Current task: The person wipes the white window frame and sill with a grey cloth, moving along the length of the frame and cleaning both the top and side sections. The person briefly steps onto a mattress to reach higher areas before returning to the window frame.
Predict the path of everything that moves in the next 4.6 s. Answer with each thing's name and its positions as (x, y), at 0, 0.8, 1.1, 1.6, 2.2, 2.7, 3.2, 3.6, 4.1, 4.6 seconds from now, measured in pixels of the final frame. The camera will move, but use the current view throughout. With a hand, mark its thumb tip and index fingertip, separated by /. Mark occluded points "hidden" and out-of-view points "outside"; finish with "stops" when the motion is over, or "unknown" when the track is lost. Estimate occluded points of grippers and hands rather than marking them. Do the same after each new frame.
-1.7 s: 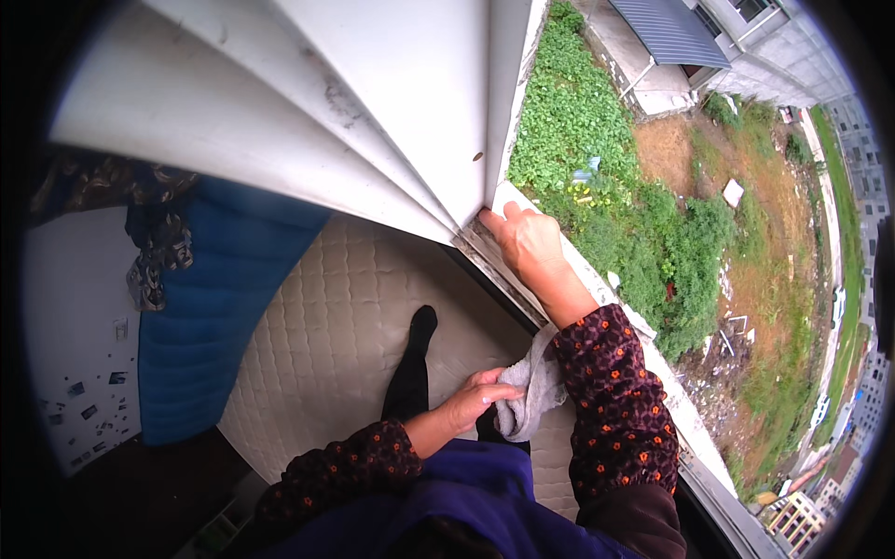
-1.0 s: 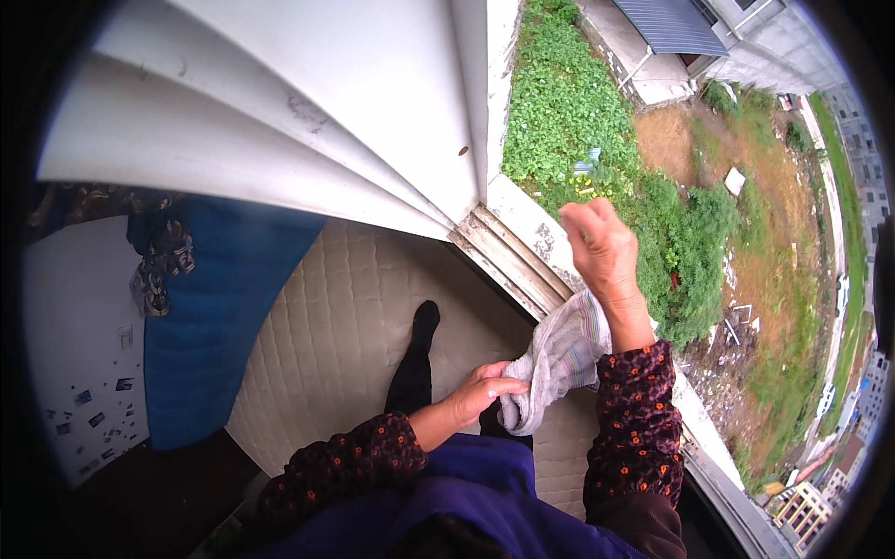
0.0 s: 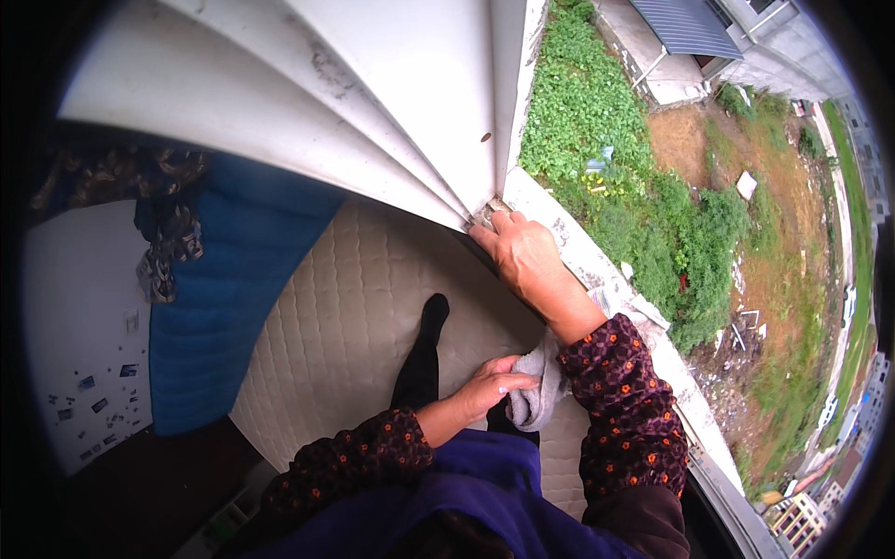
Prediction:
grey cloth: (537, 382) (541, 380) (534, 382) (589, 357) (569, 330) (654, 332) (581, 285) (700, 355) (601, 325) (666, 324)
left hand: (533, 381)/(543, 372) (537, 374)/(546, 372) (532, 372)/(540, 370) (566, 406)/(560, 389) (487, 317)/(503, 305) (638, 307)/(660, 278) (560, 277)/(566, 261) (677, 365)/(678, 335) (555, 358)/(595, 357) (656, 333)/(674, 320)
right hand: (496, 246)/(483, 235) (510, 255)/(494, 244) (488, 247)/(486, 244) (610, 329)/(599, 339) (522, 250)/(525, 241) (689, 384)/(702, 381) (670, 392)/(671, 391) (673, 390)/(674, 391) (681, 401)/(686, 398) (680, 402)/(684, 398)

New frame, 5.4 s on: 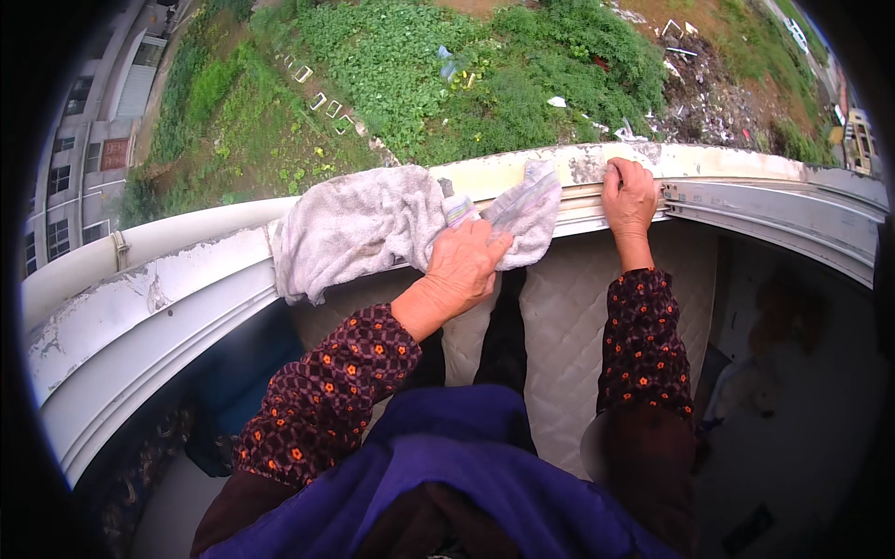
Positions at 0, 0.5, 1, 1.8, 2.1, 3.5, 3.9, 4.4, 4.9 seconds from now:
grey cloth: (406, 224) (292, 225) (421, 205) (446, 199) (371, 220) (518, 213) (499, 210) (428, 231) (355, 247)
left hand: (489, 263)/(513, 235) (258, 218)/(267, 200) (488, 247)/(502, 215) (504, 241)/(522, 211) (335, 266)/(344, 251) (559, 224)/(572, 209) (549, 229)/(554, 220) (423, 259)/(430, 249) (328, 293)/(334, 277)
right hand: (610, 169)/(611, 164) (606, 169)/(606, 164) (609, 167)/(610, 163) (611, 169)/(611, 165) (620, 166)/(621, 154) (643, 225)/(635, 223) (624, 224)/(634, 223) (511, 233)/(523, 238) (411, 252)/(416, 262)

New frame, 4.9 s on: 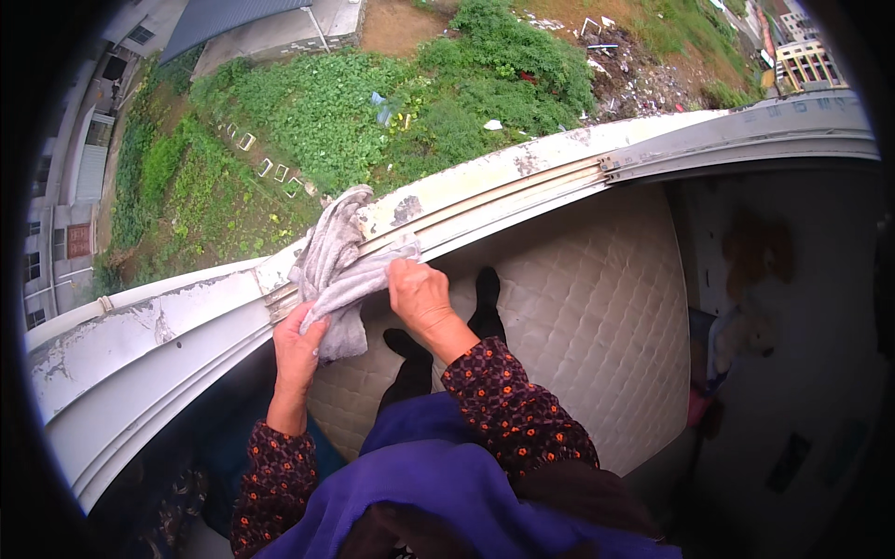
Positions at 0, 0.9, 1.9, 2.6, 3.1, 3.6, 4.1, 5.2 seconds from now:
grey cloth: (343, 273) (346, 265) (354, 264) (351, 267) (321, 249) (331, 254) (394, 249) (432, 204)
left hand: (325, 319)/(328, 304) (434, 259)/(435, 238) (460, 251)/(470, 236) (464, 240)/(473, 223) (339, 289)/(345, 276) (363, 270)/(376, 257) (509, 198)/(517, 181) (537, 197)/(537, 196)
right hand: (393, 269)/(400, 277) (552, 167)/(562, 152) (545, 169)/(548, 159) (546, 171)/(549, 160) (548, 172)/(551, 162) (550, 170)/(552, 163) (545, 172)/(548, 159) (582, 302)/(585, 285)

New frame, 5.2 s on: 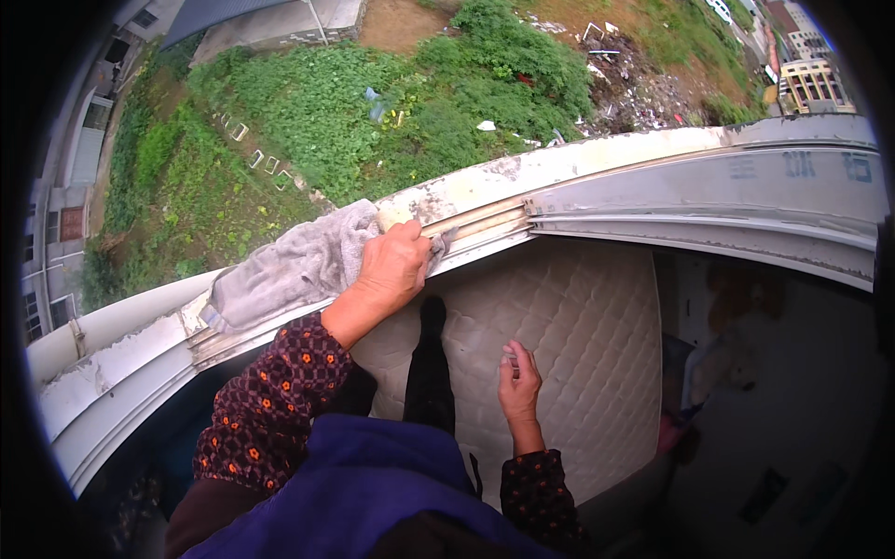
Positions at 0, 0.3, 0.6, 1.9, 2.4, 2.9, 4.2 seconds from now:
grey cloth: (315, 261) (347, 256) (350, 258) (316, 261) (326, 256) (276, 266) (286, 307)
left hand: (442, 246)/(441, 245) (514, 217)/(517, 212) (511, 216)/(516, 210) (427, 261)/(444, 238) (478, 221)/(487, 215) (314, 297)/(320, 293) (337, 365)/(348, 332)
right hand: (506, 358)/(512, 340) (504, 360)/(506, 344) (497, 367)/(498, 353) (500, 369)/(500, 356) (500, 368)/(499, 358) (485, 369)/(486, 358) (372, 379)/(366, 329)

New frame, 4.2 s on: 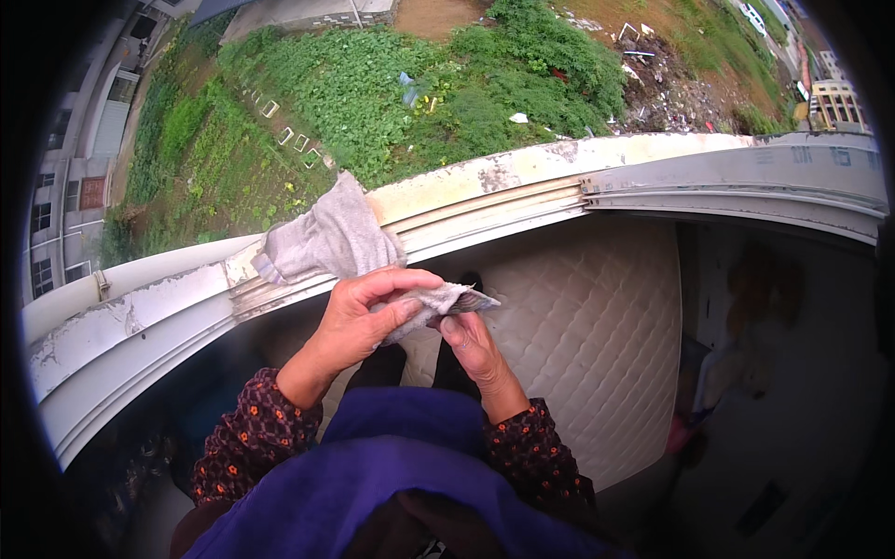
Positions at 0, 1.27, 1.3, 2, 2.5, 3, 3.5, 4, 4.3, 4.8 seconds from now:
grey cloth: (361, 252) (395, 242) (396, 240) (327, 260) (387, 267) (340, 267) (288, 273) (358, 272) (303, 274) (353, 283)
left hand: (410, 308)/(425, 277) (421, 251)/(423, 239) (426, 253)/(427, 242) (291, 275)/(302, 263) (384, 291)/(396, 278) (316, 303)/(326, 292) (273, 308)/(283, 287) (378, 276)/(389, 266) (279, 275)/(287, 262) (417, 308)/(425, 291)
right hand: (436, 328)/(431, 283) (595, 243)/(609, 226) (580, 244)/(589, 227) (405, 268)/(415, 265) (542, 205)/(542, 192) (405, 241)/(428, 234) (377, 232)/(379, 227) (472, 221)/(485, 225) (348, 266)/(356, 268) (497, 224)/(504, 217)

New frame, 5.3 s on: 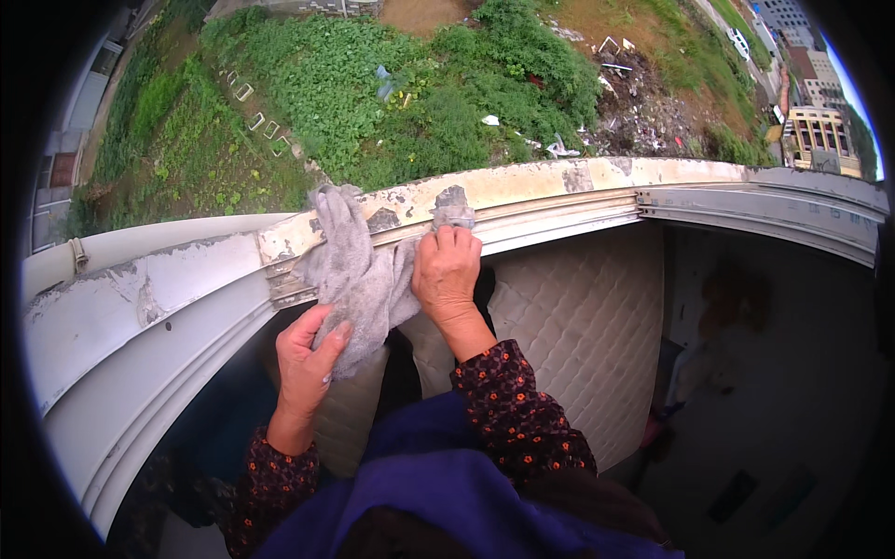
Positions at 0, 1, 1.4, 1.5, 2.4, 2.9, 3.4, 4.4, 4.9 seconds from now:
grey cloth: (364, 274) (403, 263) (385, 266) (357, 266) (323, 282) (344, 263) (372, 271) (346, 277) (339, 283)
left hand: (345, 327)/(348, 309) (418, 288)/(420, 276) (376, 287)/(382, 271) (328, 292)/(333, 269) (314, 305)/(316, 285) (371, 293)/(387, 237) (390, 255)/(393, 228) (448, 269)/(460, 251) (423, 277)/(435, 259)
right hand: (417, 249)/(424, 246) (531, 240)/(541, 237) (473, 249)/(492, 246) (427, 261)/(446, 258) (363, 289)/(365, 278) (403, 304)/(401, 294) (558, 202)/(568, 188) (548, 188)/(556, 177) (548, 189)/(555, 178)

